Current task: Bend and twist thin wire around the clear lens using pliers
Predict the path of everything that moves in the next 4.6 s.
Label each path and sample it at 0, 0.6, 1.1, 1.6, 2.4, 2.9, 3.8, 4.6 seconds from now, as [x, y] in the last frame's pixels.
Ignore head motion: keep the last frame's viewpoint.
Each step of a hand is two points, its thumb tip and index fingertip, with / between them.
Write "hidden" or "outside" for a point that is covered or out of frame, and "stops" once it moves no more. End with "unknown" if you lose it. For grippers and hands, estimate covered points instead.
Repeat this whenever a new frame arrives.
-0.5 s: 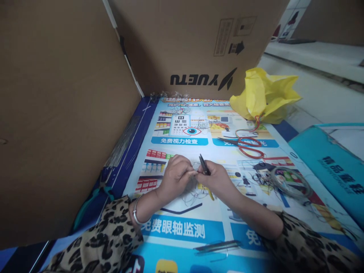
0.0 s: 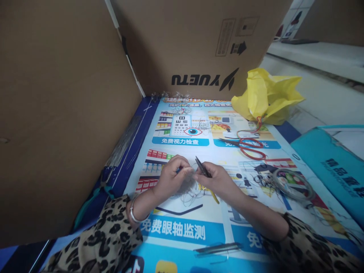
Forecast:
yellow-handled needle-nose pliers: [205, 172] [215, 159] [218, 157] [205, 167] [205, 168] [204, 168] [203, 169] [202, 170]
clear lens with thin wire: [192, 174] [188, 165] stops
left hand: [191, 168]/[188, 172] [184, 160]/[182, 164] [183, 160]/[182, 164] [186, 162]/[186, 164] [187, 165]/[186, 160] [189, 167]/[187, 161] [188, 168]/[184, 161] [187, 168]/[185, 163]
right hand: [195, 176]/[199, 177] [207, 159]/[204, 159] [212, 158]/[210, 158] [212, 166]/[211, 167] [210, 168]/[210, 169] [209, 169]/[209, 170] [206, 170]/[206, 170] [203, 172]/[205, 172]

